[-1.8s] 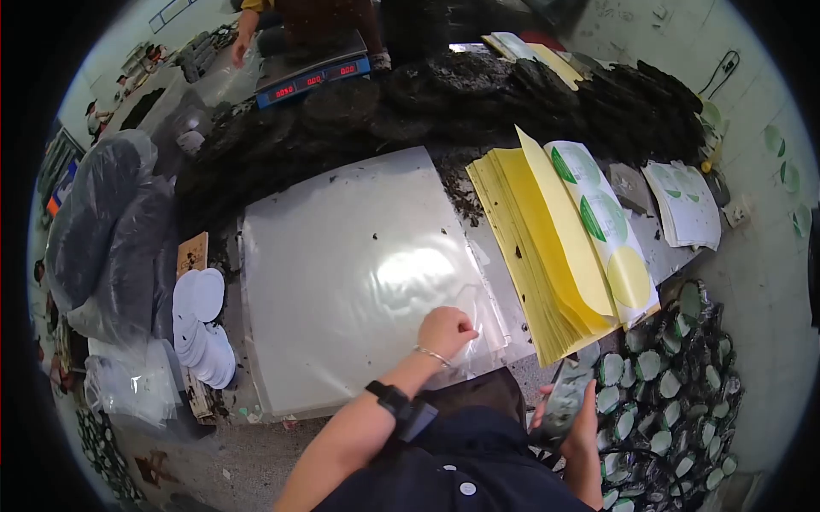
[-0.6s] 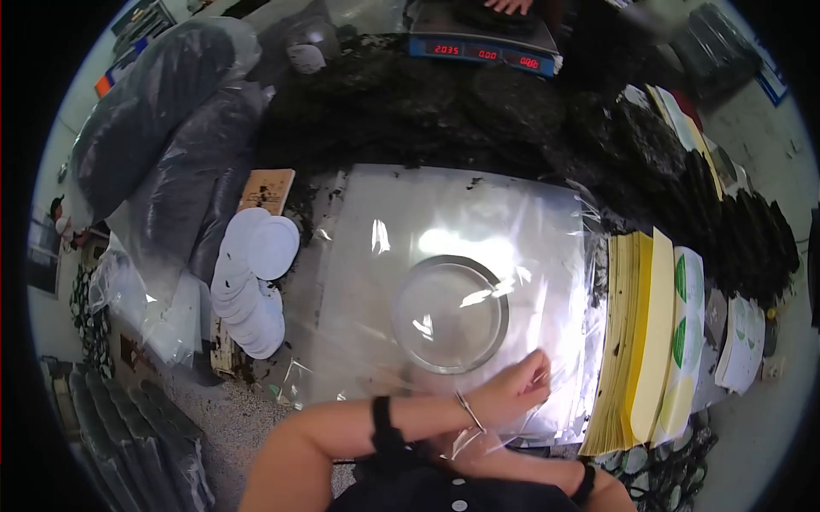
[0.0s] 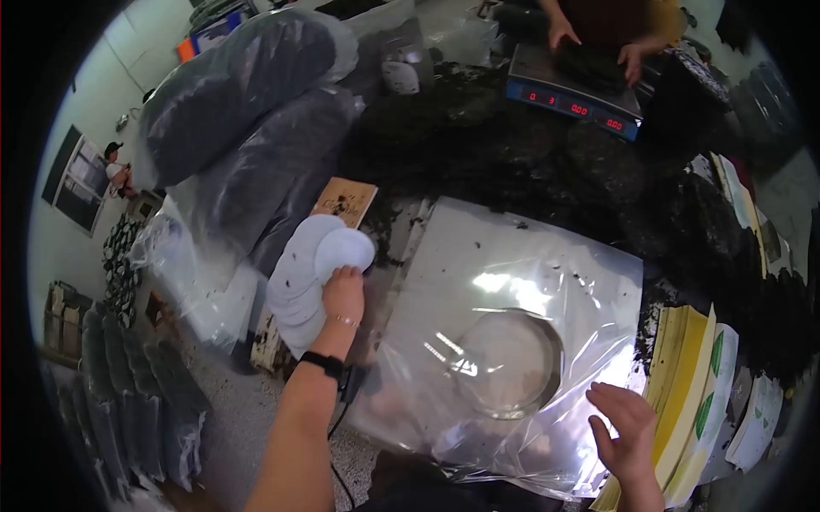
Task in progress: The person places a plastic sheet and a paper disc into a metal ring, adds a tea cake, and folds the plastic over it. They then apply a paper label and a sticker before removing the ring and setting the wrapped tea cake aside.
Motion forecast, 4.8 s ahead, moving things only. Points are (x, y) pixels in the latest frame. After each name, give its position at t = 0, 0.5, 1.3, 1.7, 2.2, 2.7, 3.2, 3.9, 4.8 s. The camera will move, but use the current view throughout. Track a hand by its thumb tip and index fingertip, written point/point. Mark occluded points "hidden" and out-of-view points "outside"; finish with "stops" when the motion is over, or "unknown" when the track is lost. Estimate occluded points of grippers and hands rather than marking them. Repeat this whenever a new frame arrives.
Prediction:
dark round tea cake: hidden (595, 165) (519, 371) (511, 360) (521, 350) hidden hidden hidden hidden
dark round tea cake: hidden (599, 183) (599, 183) (599, 183) (599, 183) (523, 354) (512, 365) hidden (510, 388)
left hand: (359, 281)/(354, 278) (354, 279)/(350, 279) (468, 406)/(458, 379) (491, 395)/(507, 329) (528, 368)/(533, 317) (386, 272)/(432, 256) (527, 392)/(552, 353) unknown
right hand: (589, 416)/(593, 395) (584, 197)/(589, 158) (540, 422)/(517, 391) (511, 399)/(522, 342) (575, 265)/(584, 233) (537, 408)/(519, 385) (518, 430)/(524, 401) (636, 324)/(634, 318) (514, 427)/(608, 375)

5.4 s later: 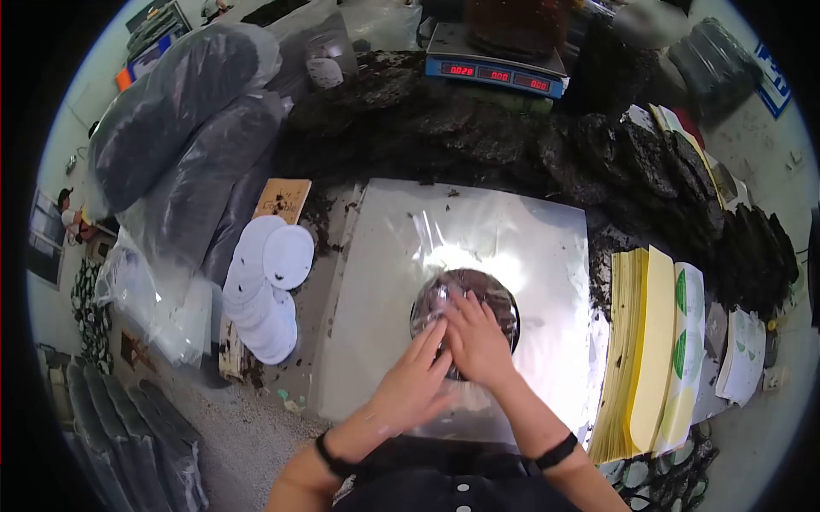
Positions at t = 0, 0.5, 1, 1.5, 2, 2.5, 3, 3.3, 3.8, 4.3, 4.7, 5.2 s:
metal ring: (465, 325) (465, 325) (465, 325) (465, 325) (465, 325) (465, 325) (465, 325) (465, 325) (580, 481) (589, 501) (646, 464) (664, 318)
clear plastic sheet: (463, 320) (462, 327) (462, 328) (449, 324) (452, 327) (461, 329) (460, 333) (460, 333) (492, 360) hidden hidden hidden
clear plastic sheet: hidden hidden hidden hidden hidden hidden hidden hidden (465, 329) (482, 331) (482, 322) (469, 321)
dark round tea cake: (465, 323) (463, 309) (465, 325) (461, 328) (459, 328) (461, 328) (460, 333) (460, 333) (492, 360) hidden hidden hidden
round green sticker: (683, 355) (683, 355) (683, 355) (690, 355) (712, 369) (466, 327) (452, 331) (454, 332) (495, 365) hidden hidden hidden
left hand: (453, 387)/(454, 342) (461, 322)/(477, 305) (465, 337)/(475, 291) (465, 348)/(478, 307) (470, 350)/(482, 303) (476, 341)/(478, 317) (423, 388)/(422, 354) (419, 312)/(422, 298) (448, 331)/(432, 310) (556, 418)/(539, 420) (550, 406)/(548, 408) (508, 361)/(510, 374)
right hand: (449, 329)/(445, 301) (468, 335)/(472, 319) (482, 332)/(487, 300) (675, 363)/(684, 349) (724, 388)/(720, 395) (467, 378)/(477, 328) (444, 326)/(442, 284) (419, 357)/(408, 318) (560, 444)/(543, 429) (615, 491)/(569, 482) (678, 460)/(621, 444) (610, 351)/(609, 333)

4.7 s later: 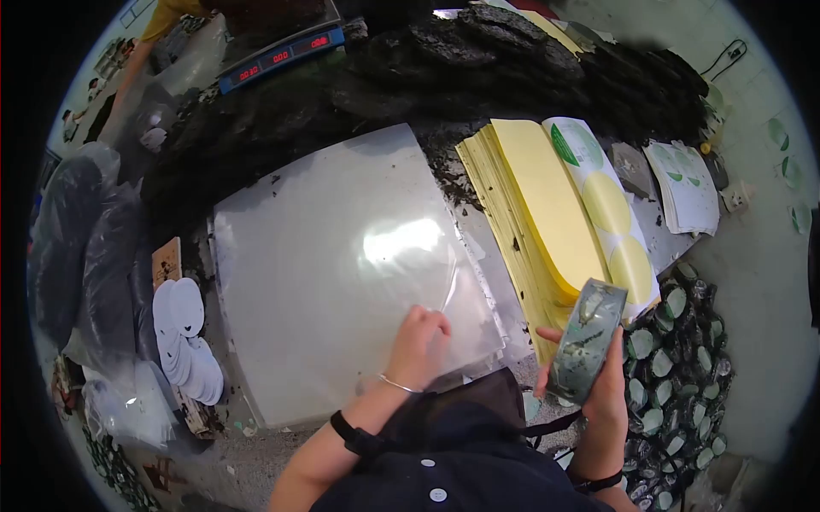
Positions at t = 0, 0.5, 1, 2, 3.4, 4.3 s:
metal ring: (587, 343) (500, 170) (321, 276) stops
clear plastic sheet: (356, 275) (353, 273) (332, 273) (337, 283) stops
dark round tea cake: hidden hidden hidden (126, 163) (304, 273) (259, 271)
dark round tea cake: hidden hidden hidden hidden (216, 189) (201, 147)
left hand: (438, 324)/(437, 326) (378, 298)/(386, 310) (429, 343)/(430, 326) (198, 309)/(201, 316) (331, 326)/(301, 253) (225, 266)/(234, 253)
right hand: (627, 323)/(541, 332) (441, 235)/(433, 218) (401, 437)/(388, 431) (168, 152)/(153, 124) (345, 308)/(311, 250) (243, 146)/(246, 125)

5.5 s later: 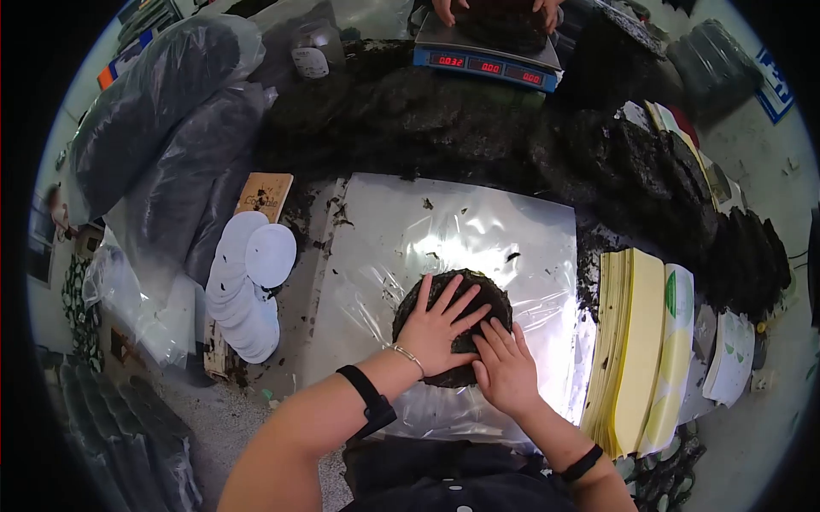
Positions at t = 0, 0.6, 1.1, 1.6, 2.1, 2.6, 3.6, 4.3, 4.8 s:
clear plastic sheet: (451, 320) (451, 320) (451, 320) (452, 303) (464, 299) (449, 299) (450, 327) (436, 330) (449, 329)
round green sticker: (676, 293) (676, 293) (676, 293) (676, 293) (676, 293) (676, 293) (676, 293) (682, 298) (732, 340)
left hand: (473, 361)/(487, 310) (480, 364)/(487, 309) (475, 366)/(486, 311) (427, 410)/(401, 381) (457, 334)/(462, 321) (423, 356)/(421, 315) (464, 329)/(484, 290) (464, 333)/(480, 307) (481, 350)/(483, 299)
right hand: (470, 365)/(478, 340) (492, 302)/(500, 306) (579, 464)/(553, 489) (444, 389)/(450, 361) (515, 366)/(546, 344) (457, 320)/(453, 292) (465, 349)/(466, 323) (665, 307)/(672, 297) (746, 358)/(740, 355)

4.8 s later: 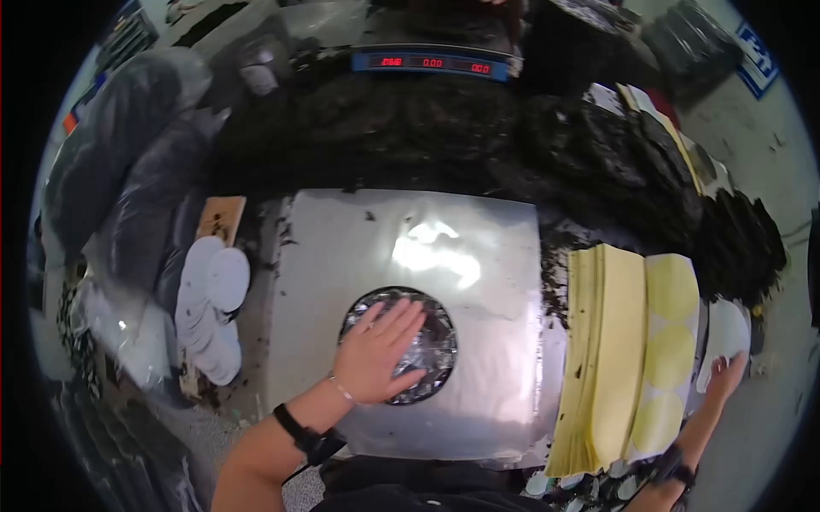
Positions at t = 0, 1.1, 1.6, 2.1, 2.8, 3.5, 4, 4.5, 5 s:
metal ring: (398, 346) (398, 346) (398, 346) outside (581, 503) (615, 466) (571, 367) (393, 329) (393, 329)
clear plastic sheet: (398, 346) (419, 351) (419, 351) (682, 466) hidden hidden hidden hidden hidden
dark round tea cake: (398, 346) (419, 351) (419, 351) (682, 466) hidden hidden hidden hidden hidden
round green sticker: (725, 333) (382, 344) (404, 376) hidden hidden hidden hidden hidden hidden
left hand: (422, 372)/(420, 317) (354, 393)/(356, 365) (368, 322)/(398, 302) (532, 474)/(532, 436) (523, 413)/(518, 379) (507, 427)/(510, 425) (409, 326)/(408, 340) (482, 440)/(487, 421) (246, 313)/(233, 308)
right hand: (741, 353)/(735, 348) (358, 347)/(351, 305) (393, 409)/(374, 375) (497, 502)/outside (603, 508)/(588, 494) (609, 482)/(596, 462) (501, 415)/(502, 397) (399, 503)/(384, 493) (499, 367)/(496, 353)

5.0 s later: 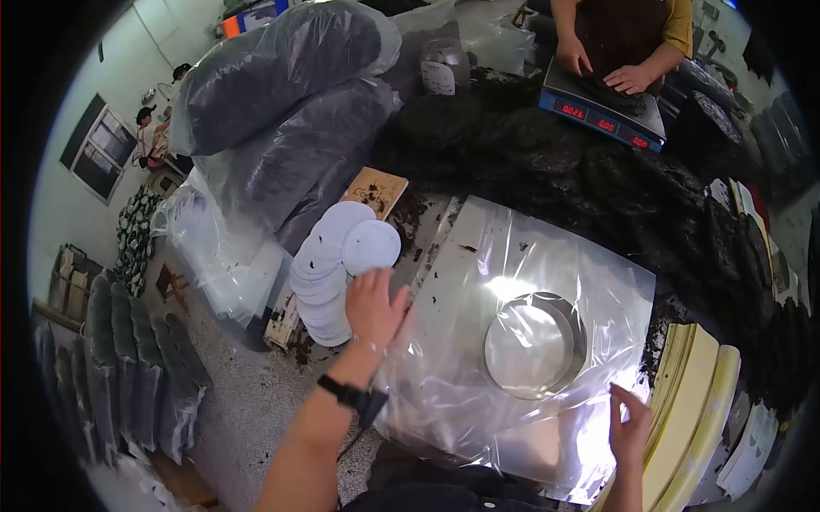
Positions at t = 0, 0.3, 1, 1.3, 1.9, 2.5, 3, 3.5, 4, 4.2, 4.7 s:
white paper disc: (372, 248) (371, 243) (402, 236) (545, 343) hidden hidden hidden hidden hidden hidden hidden
dark round tea cake: hidden (671, 163) (671, 175) (651, 273) (536, 343) (551, 332) hidden hidden hidden hidden hidden
dark round tea cake: hidden hidden hidden hidden (665, 184) (665, 184) (541, 345) (537, 342) (540, 350) (536, 345) (553, 418)
left hand: (404, 288)/(391, 279) (383, 266)/(376, 271) (434, 283)/(437, 256) (540, 377)/(552, 348) (512, 382)/(531, 320) (536, 305)/(537, 294) (468, 298)/(486, 287) (552, 371)/(574, 334) (551, 381)/(567, 341) (551, 377)/(568, 331) outside
right hand: (615, 398)/(615, 386) (687, 277)/(686, 270) (684, 205)/(680, 174) (658, 334)/(668, 304) (532, 387)/(546, 329) (666, 208)/(670, 167) (548, 406)/(535, 383) (541, 391)/(551, 373) (573, 388)/(576, 365) (564, 447)/(576, 450) (505, 447)/(509, 423)

